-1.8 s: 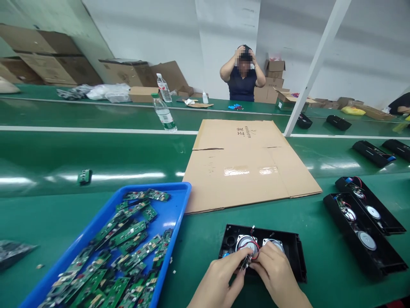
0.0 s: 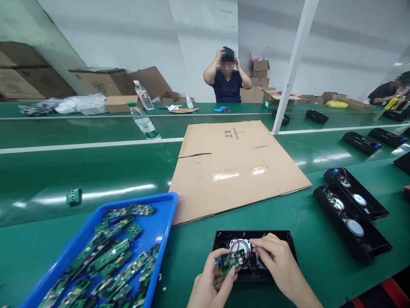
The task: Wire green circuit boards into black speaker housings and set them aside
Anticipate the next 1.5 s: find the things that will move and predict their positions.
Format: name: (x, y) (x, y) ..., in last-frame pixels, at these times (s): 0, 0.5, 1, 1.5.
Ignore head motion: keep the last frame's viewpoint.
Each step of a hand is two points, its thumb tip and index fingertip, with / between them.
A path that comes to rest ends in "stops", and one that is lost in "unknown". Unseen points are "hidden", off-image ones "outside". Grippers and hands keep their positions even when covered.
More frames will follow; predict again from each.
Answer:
green circuit board: (232, 260) (236, 257) (240, 257) (241, 259)
left hand: (231, 262)/(228, 255) (236, 260)/(235, 249) (240, 260)/(243, 249) (239, 265)/(246, 255)
right hand: (259, 245)/(249, 247) (250, 257)/(244, 262) (254, 257)/(247, 265) (253, 259)/(244, 254)

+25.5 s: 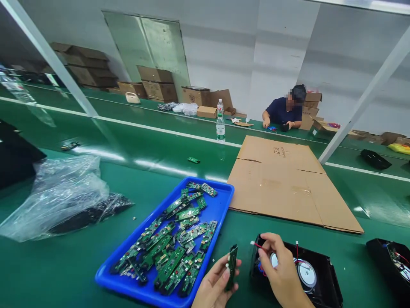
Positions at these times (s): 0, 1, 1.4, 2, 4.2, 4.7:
green circuit board: (231, 266) (244, 282) (246, 282) (249, 286) hidden (284, 271)
left hand: (231, 268)/(233, 256) (253, 293)/(252, 269) (255, 296)/(255, 263) (253, 300)/(256, 267) unknown
right hand: (260, 249)/(257, 240) (258, 275)/(254, 284) (256, 272)/(253, 284) (258, 274)/(257, 290) (302, 272)/(295, 278) (300, 279)/(294, 293)

